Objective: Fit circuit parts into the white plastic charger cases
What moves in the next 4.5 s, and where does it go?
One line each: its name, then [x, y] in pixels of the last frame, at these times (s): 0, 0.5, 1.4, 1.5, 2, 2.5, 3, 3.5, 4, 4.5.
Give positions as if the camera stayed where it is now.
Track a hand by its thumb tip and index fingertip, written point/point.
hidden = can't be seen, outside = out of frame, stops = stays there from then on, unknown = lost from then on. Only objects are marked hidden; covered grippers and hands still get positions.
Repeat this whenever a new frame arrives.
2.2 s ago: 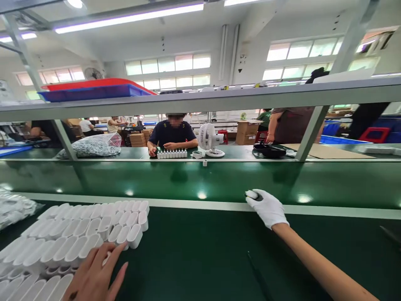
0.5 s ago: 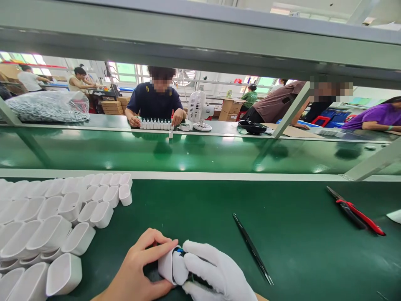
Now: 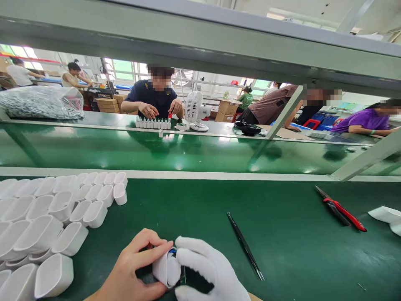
white plastic charger case: [163, 268] [176, 287] [171, 259] [172, 262] [174, 263] [174, 264] [173, 265] [176, 266] stops
circuit board with white pad: [174, 267] [181, 280] [171, 260] [173, 263] [174, 264] [174, 265] [174, 266] [176, 267] stops
black tweezers: [244, 244] [244, 244] [231, 244] [219, 227] [207, 235] [204, 236] [197, 240] [197, 241] [208, 236] [210, 237]
left hand: [163, 264]/[176, 242] [177, 292]/[184, 255] [163, 272]/[175, 245] [167, 277]/[178, 250] [171, 277]/[182, 249] [172, 278]/[183, 251] [173, 277]/[184, 251] [173, 278]/[184, 251] [174, 282]/[186, 257] [176, 281]/[187, 259]
right hand: [177, 284]/[172, 250] [177, 296]/[177, 280] [217, 235]/[216, 230] [210, 224]/[214, 231] [203, 227]/[202, 233] [200, 227]/[200, 234] [189, 233]/[191, 240] [189, 233]/[193, 241] [204, 225]/[204, 236] [207, 226]/[205, 238]

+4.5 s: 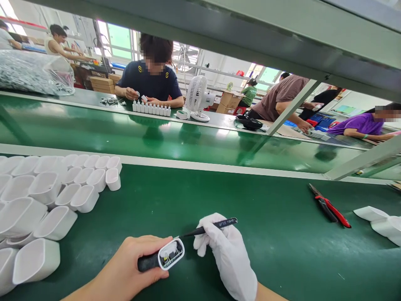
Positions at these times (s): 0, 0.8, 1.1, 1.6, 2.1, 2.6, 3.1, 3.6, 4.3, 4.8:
black tweezers: [207, 228] [206, 235] [201, 238] [214, 248] [216, 257] [215, 255] [216, 253] [211, 258] [206, 240] [200, 237]
left hand: [168, 268]/[181, 247] [167, 265]/[181, 243] [167, 267]/[181, 242] [166, 266]/[181, 245] [165, 265]/[181, 245] [167, 264]/[179, 258] [163, 261]/[179, 242] stops
right hand: [205, 216]/[201, 227] [199, 224]/[197, 236] [195, 227]/[193, 236] [204, 237]/[199, 253] [206, 247]/[198, 256] [204, 250]/[196, 256] [205, 248]/[197, 254] [204, 254]/[196, 256] [199, 234]/[192, 244] [195, 229]/[191, 237]

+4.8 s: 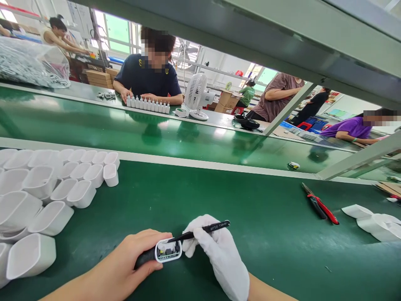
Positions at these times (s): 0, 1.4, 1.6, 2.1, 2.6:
right hand: [194, 225]/[189, 232] [193, 231]/[188, 239] stops

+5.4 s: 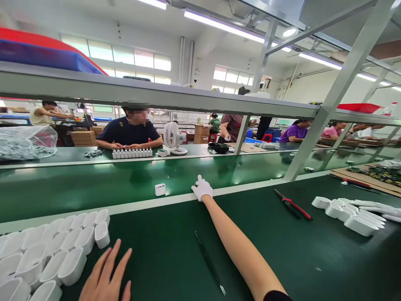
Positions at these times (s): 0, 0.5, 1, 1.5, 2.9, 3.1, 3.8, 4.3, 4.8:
black tweezers: [209, 262] [209, 262] [209, 262] [209, 262] [209, 262] [209, 262] [202, 261] [175, 256] [181, 261]
white plastic charger case: [102, 235] [102, 235] [106, 253] [131, 264] [146, 300] outside [146, 288] [155, 295] [159, 299]
circuit board with white pad: [197, 181] [150, 235] [149, 293] [155, 278] [155, 268] [156, 272] [147, 273] [155, 277] [159, 280]
right hand: [195, 185]/[199, 175] [159, 235]/[160, 239] [164, 296]/[153, 290] [167, 282]/[161, 269] outside/[155, 258] outside/[145, 294] [200, 260]/[204, 258] [167, 253]/[172, 265] [167, 258]/[174, 269]

